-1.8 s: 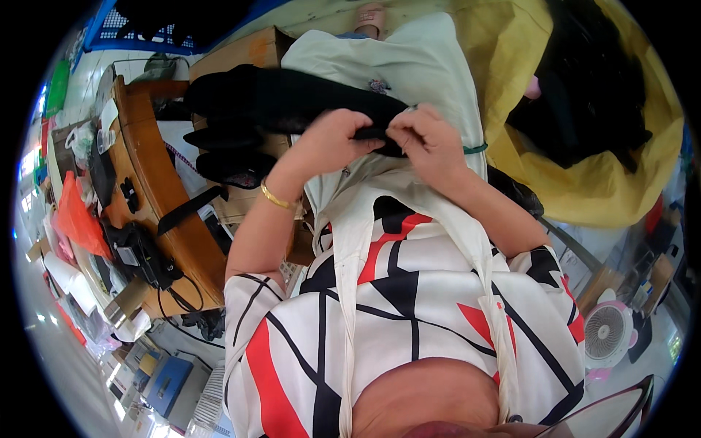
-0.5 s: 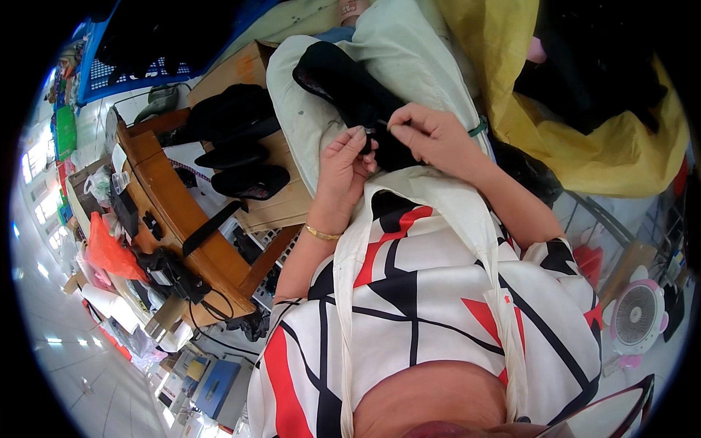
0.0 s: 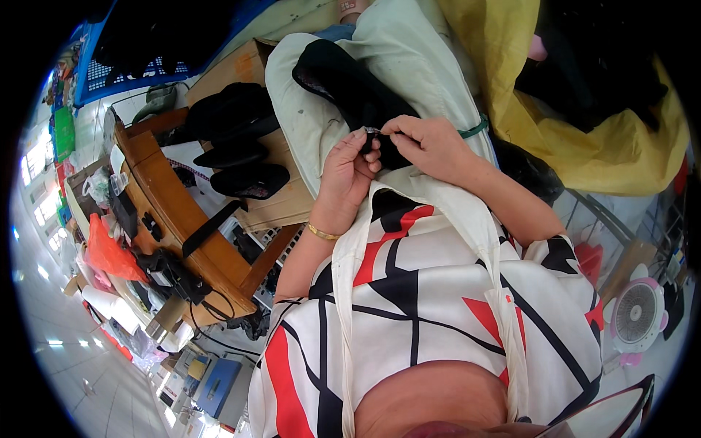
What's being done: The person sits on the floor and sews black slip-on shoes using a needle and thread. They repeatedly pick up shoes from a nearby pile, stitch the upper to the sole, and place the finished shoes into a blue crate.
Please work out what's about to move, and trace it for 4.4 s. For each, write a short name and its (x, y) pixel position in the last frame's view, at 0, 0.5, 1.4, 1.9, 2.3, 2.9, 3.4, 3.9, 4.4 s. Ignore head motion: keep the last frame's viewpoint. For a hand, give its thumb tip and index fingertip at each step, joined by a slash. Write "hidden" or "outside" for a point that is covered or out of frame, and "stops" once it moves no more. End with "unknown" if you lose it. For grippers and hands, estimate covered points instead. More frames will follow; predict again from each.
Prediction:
left hand: (358, 132)/(370, 133) (359, 132)/(369, 132) (389, 136)/(388, 130) (385, 134)/(385, 127) (388, 137)/(389, 131) (379, 139)/(378, 132) (364, 147)/(364, 139) (367, 146)/(366, 135) (366, 157)/(366, 146)
right hand: (398, 138)/(389, 131) (398, 136)/(389, 130) (403, 133)/(401, 133) (409, 135)/(396, 128) (405, 136)/(398, 123) (398, 110)/(377, 106) (390, 129)/(370, 116) (376, 138)/(378, 134) (394, 105)/(392, 118)

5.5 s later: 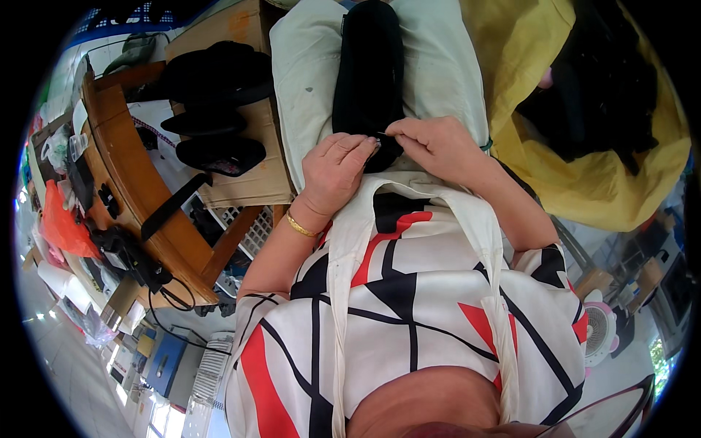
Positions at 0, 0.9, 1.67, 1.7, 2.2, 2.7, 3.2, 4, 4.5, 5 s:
black slip-on shoe: (369, 83) (369, 81) (358, 96) (357, 97) (367, 97) (363, 93) stops
sewing needle with black thread: (381, 134) (366, 132) (374, 98) (374, 108) (373, 128) (371, 147) (371, 148) (366, 147) (366, 147) (359, 143)
left hand: (369, 151)/(373, 143) (368, 152)/(373, 143) (359, 152)/(364, 142) (360, 152)/(364, 142) (357, 155)/(362, 145) (354, 155)/(354, 147) (354, 155)/(355, 148) (355, 157)/(354, 150) (354, 157)/(351, 150) (355, 157)/(349, 146)
right hand: (402, 139)/(392, 131) (378, 125)/(378, 117) (380, 86)/(376, 95) (379, 86)/(376, 96) (417, 89)/(405, 91) (387, 153)/(382, 148) (387, 153)/(381, 148) (381, 155)/(377, 148) (381, 153)/(376, 147) (373, 151)/(378, 145)

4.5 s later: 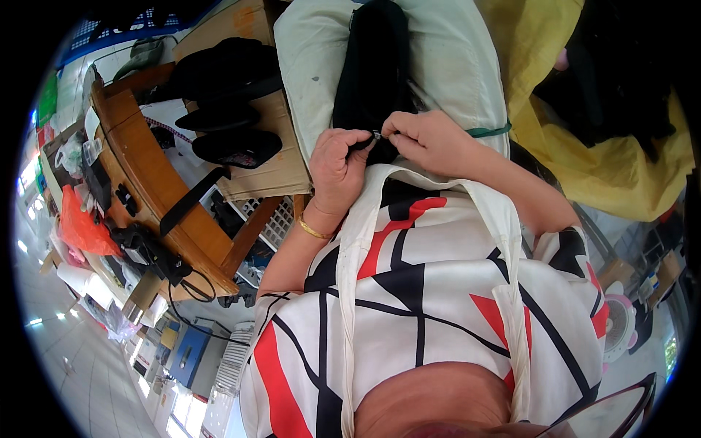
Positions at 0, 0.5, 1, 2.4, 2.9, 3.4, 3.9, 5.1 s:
black slip-on shoe: (373, 77) (373, 78) (370, 72) (364, 101) (371, 86) (378, 85) (333, 43) (350, 88)
sewing needle with black thread: (379, 134) (372, 129) (365, 124) (349, 39) (364, 41) (382, 44) (402, 48) hidden
left hand: (368, 143)/(364, 136) (369, 144)/(363, 133) (362, 151)/(373, 136) (365, 147)/(367, 137) (365, 137)/(361, 129) (369, 155)/(340, 163) (256, 105)/(241, 95) outside
right hand: (395, 138)/(390, 133) (387, 137)/(392, 130) (378, 120)/(379, 116) (354, 47)/(350, 62) (357, 70)/(346, 80) (417, 68)/(408, 66) (400, 104)/(425, 91) (368, 96)/(389, 94)

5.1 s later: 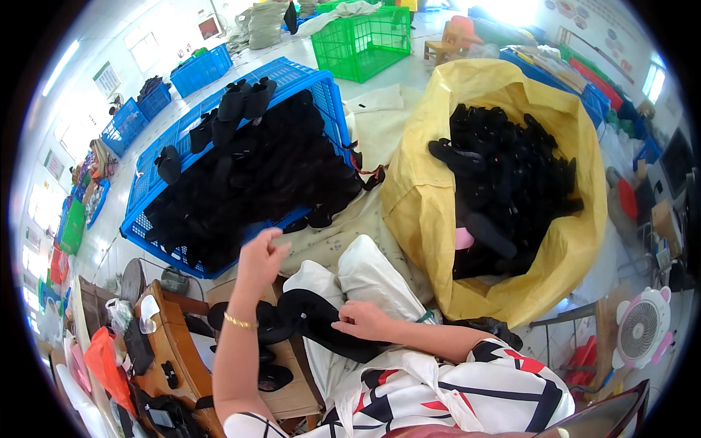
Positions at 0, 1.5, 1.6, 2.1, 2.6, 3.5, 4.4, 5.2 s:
sewing needle with black thread: hidden (334, 316) (342, 328) (346, 332) (324, 314) (313, 318) (311, 315) (301, 311)
left hand: (281, 246)/(275, 239) (297, 301)/(293, 312) (300, 304)/(295, 314) (324, 307)/(299, 310) (303, 314)/(302, 316) stops
right hand: (335, 327)/(347, 324) (337, 325)/(353, 324) (343, 332)/(358, 332) (350, 344)/(355, 341) (334, 315)/(333, 317) (324, 322)/(322, 316) (325, 317)/(324, 313) (309, 306)/(312, 304)

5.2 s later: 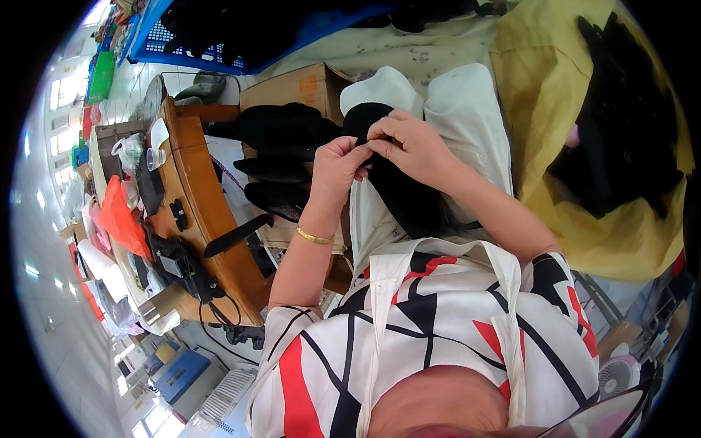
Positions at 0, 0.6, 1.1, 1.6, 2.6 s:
sewing needle with black thread: (365, 143) (458, 112) (439, 139) (422, 163) (404, 159)
left hand: (370, 144)/(367, 153) (373, 142)/(366, 157) (367, 148)/(363, 168) (368, 133)/(358, 141) (375, 145)/(370, 117)
right hand: (379, 140)/(384, 137) (451, 100)/(450, 108) (429, 146)/(435, 140) (425, 175)/(442, 183) (405, 168)/(431, 174)

